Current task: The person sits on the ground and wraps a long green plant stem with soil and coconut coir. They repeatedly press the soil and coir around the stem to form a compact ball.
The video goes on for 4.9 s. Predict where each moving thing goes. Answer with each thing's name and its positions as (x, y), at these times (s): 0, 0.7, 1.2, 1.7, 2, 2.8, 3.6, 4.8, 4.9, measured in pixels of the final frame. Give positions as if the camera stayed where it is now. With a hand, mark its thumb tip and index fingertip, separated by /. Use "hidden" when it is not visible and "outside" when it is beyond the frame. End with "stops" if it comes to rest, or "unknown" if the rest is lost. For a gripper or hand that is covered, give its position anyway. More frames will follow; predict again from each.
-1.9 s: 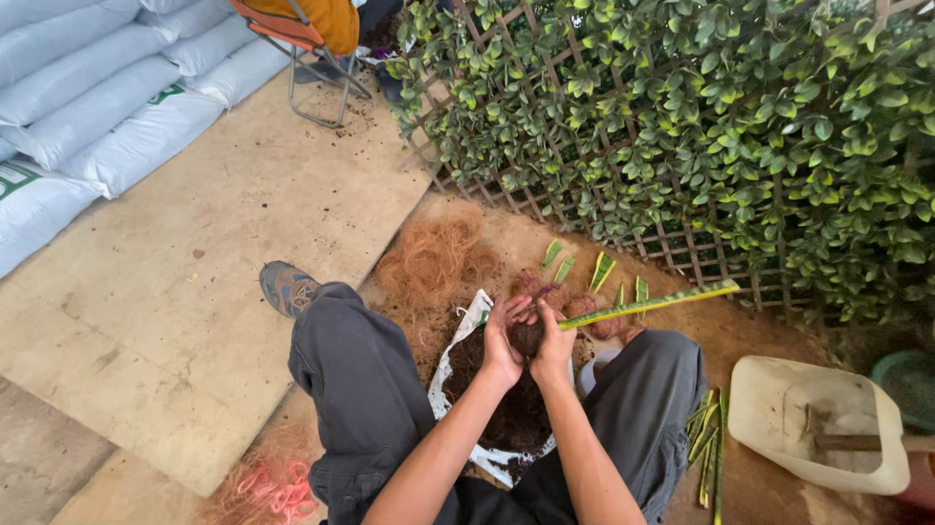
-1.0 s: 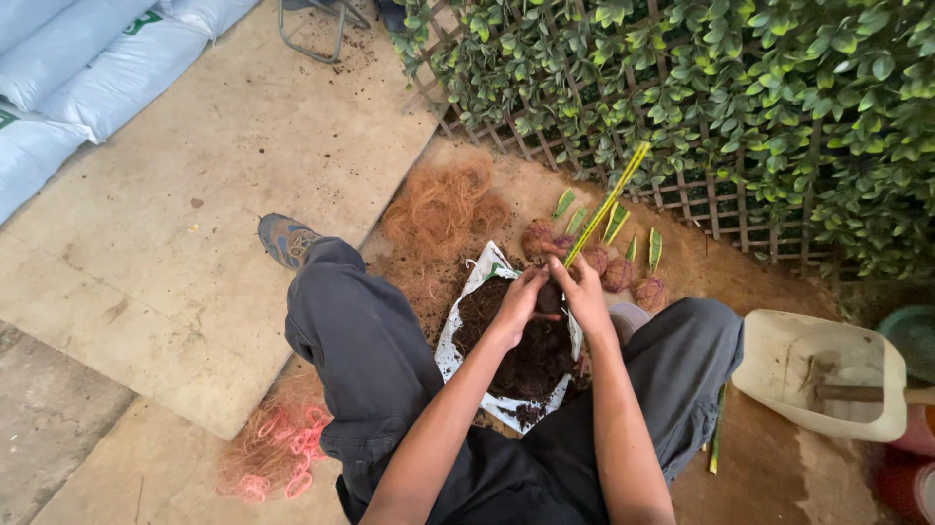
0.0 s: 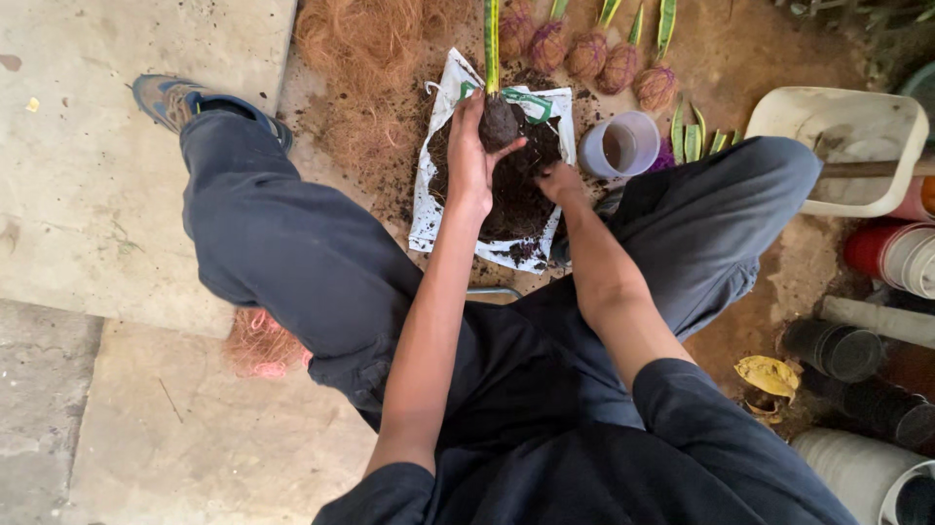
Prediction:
snake plant leaf with soil ball: (498, 122) (488, 102) (488, 104) (490, 105) (498, 102) (527, 102) (575, 132) (554, 126) (550, 125)
left hand: (476, 100)/(489, 99) (460, 77)/(472, 74) (467, 81)/(480, 84) (469, 80)/(482, 84) (475, 78)/(484, 76) (543, 86)/(530, 62) (605, 136)/(573, 102) (545, 75)/(547, 53) (529, 71)/(562, 36)
right hand: (529, 177)/(542, 170) (509, 155)/(531, 140) (497, 166)/(505, 144) (503, 168)/(504, 154) (500, 157)/(498, 148) (571, 102)/(542, 97) (596, 102)/(576, 100) (573, 85)/(547, 93) (556, 97)/(549, 94)

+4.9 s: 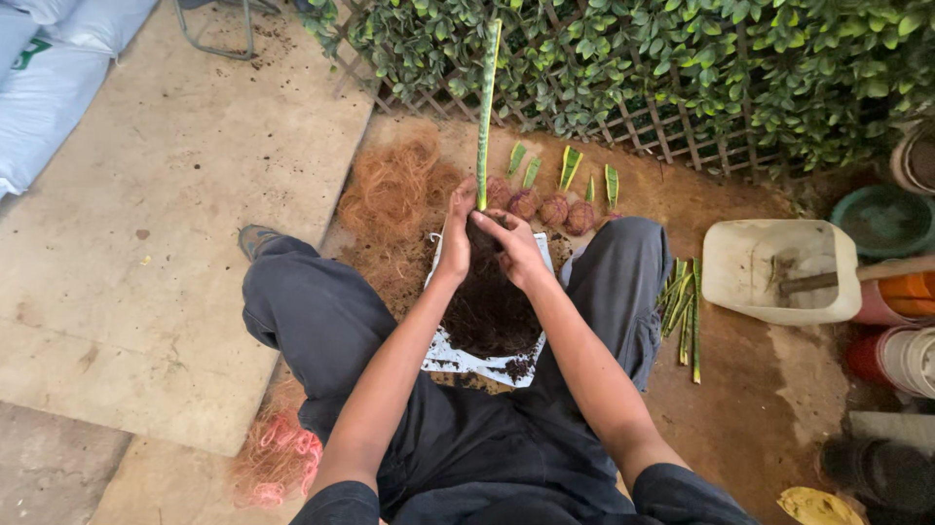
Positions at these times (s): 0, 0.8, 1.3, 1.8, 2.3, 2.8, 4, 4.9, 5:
left hand: (457, 196)/(484, 182) (460, 208)/(480, 209) (457, 211)/(478, 211) (456, 211)/(473, 209) (453, 214)/(462, 220) (447, 213)/(473, 212) (437, 215)/(463, 211) (439, 214)/(472, 213) (441, 217)/(473, 213)
right hand: (486, 216)/(483, 217) (470, 220)/(478, 214) (472, 223)/(473, 219) (473, 217)/(472, 213) (469, 218)/(467, 214) (481, 212)/(476, 209) (470, 216)/(474, 205) (463, 228)/(466, 215) (462, 225)/(466, 216)

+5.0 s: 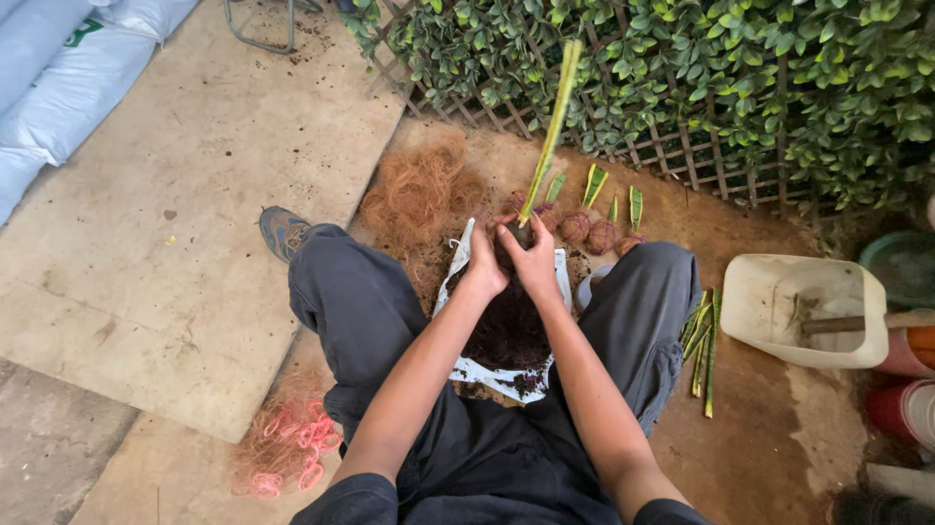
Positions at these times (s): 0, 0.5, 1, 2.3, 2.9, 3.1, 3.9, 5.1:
snake plant leaf with soil ball: (511, 241) (509, 249) (506, 245) (512, 256) (512, 244) (512, 245) (542, 221) (517, 243)
left hand: (479, 221)/(512, 221) (472, 228)/(503, 234) (480, 220)/(512, 221) (485, 231)/(508, 239) (475, 216)/(504, 220) (475, 220)/(505, 223) (545, 232)/(529, 214) (480, 220)/(506, 215)
right hand: (504, 229)/(508, 221) (515, 224)/(512, 230) (507, 225)/(508, 222) (511, 225)/(507, 238) (517, 215)/(510, 222) (514, 221)/(512, 225) (561, 208)/(560, 209) (535, 223)/(526, 219)

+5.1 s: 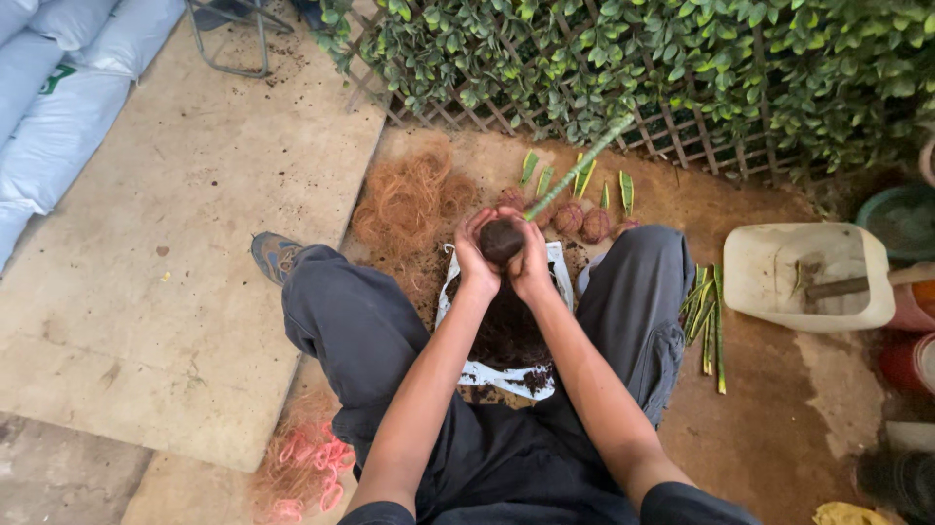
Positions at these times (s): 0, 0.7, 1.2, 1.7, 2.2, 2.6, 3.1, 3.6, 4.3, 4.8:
snake plant leaf with soil ball: (501, 239) (508, 247) (504, 248) (499, 230) (508, 235) (513, 247) (510, 249) (516, 240) (503, 242) (533, 227)
left hand: (462, 218)/(488, 211) (478, 227)/(503, 229) (476, 224)/(500, 222) (473, 212)/(489, 206) (485, 219)/(503, 224) (484, 224)/(503, 224) (478, 223)/(503, 223) (467, 215)/(502, 214) (466, 219)/(493, 218) (514, 217)/(526, 204)
right hand: (518, 218)/(508, 215) (515, 221)/(505, 230) (516, 224)/(505, 231) (507, 227)/(510, 197) (528, 207)/(517, 208) (527, 209)/(510, 225) (529, 210)/(511, 226) (537, 205)/(515, 212) (519, 216)/(508, 206) (554, 205)/(535, 190)

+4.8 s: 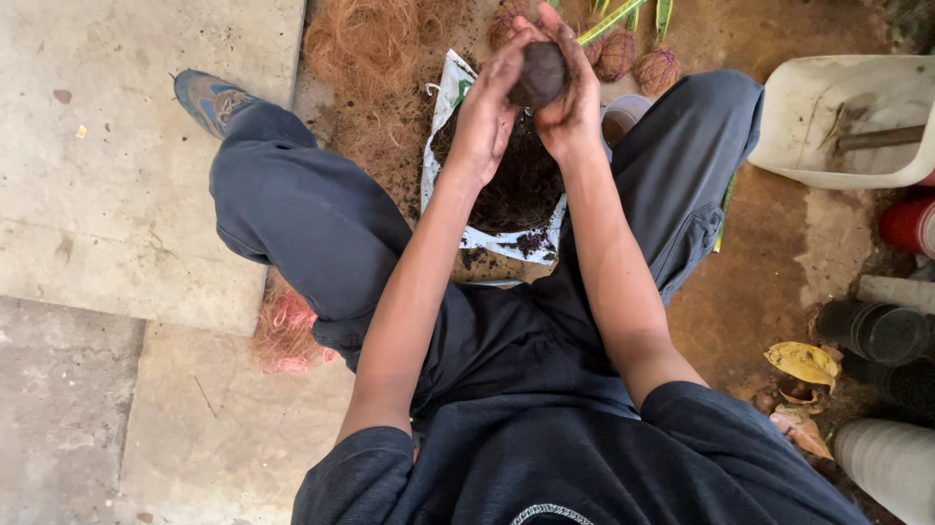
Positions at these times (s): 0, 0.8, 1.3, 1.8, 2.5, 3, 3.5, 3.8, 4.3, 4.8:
snake plant leaf with soil ball: (539, 73) (555, 78) (523, 69) (492, 63) (472, 61) (461, 57) (456, 59) (456, 60) (462, 69) (470, 67)
left hand: (512, 61)/(530, 35) (548, 77)/(546, 44) (551, 79)/(517, 34) (504, 50)/(490, 41) (478, 37)/(472, 35) (463, 32)/(457, 30) (457, 33)/(450, 32) (457, 32)/(452, 31) (467, 42)/(458, 43) (473, 37)/(469, 37)
right hand: (571, 37)/(545, 9) (587, 35)/(555, 4) (569, 32)/(535, 4) (567, 41)/(547, 45) (521, 157)/(543, 147) (544, 159)/(560, 162) (555, 160)/(560, 162) (546, 162)/(553, 160) (520, 137)/(530, 137) (504, 136)/(526, 119)

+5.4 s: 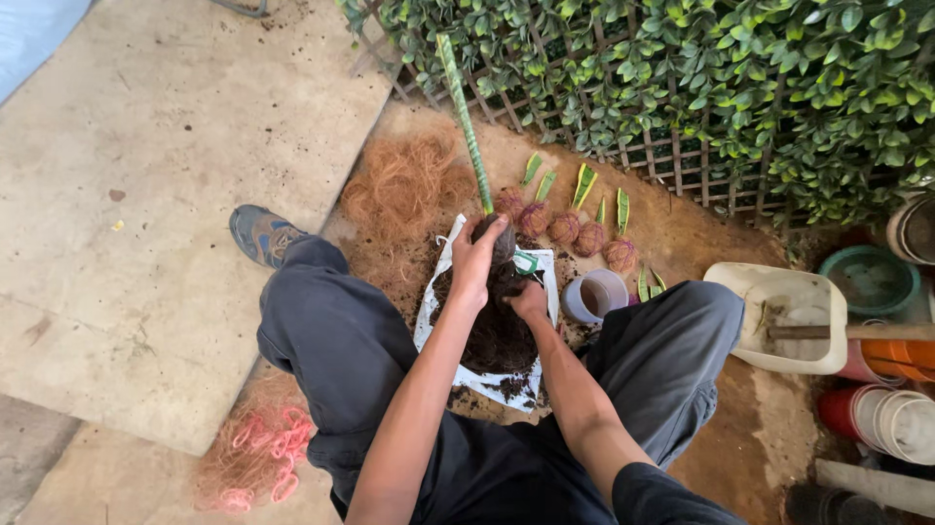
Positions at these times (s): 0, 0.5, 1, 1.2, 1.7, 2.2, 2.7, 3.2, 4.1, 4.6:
snake plant leaf with soil ball: (494, 239) (496, 239) (492, 245) (492, 242) (494, 241) (498, 240) (514, 244) (520, 244) (507, 256) (499, 241)
left hand: (502, 221)/(494, 218) (505, 220)/(496, 216) (503, 226)/(494, 222) (503, 226)/(491, 221) (506, 224)/(492, 219) (510, 224)/(498, 219) (537, 239)/(514, 223) (551, 250)/(528, 230) (528, 233)/(515, 240) (510, 225)/(496, 208)
right hand: (500, 298)/(517, 283) (502, 293)/(511, 283) (506, 285)/(515, 278) (500, 291)/(513, 288) (504, 286)/(517, 283) (502, 281)/(497, 288) (533, 235)/(517, 236) (528, 226)/(515, 232) (513, 237)/(500, 241) (523, 232)/(510, 231)

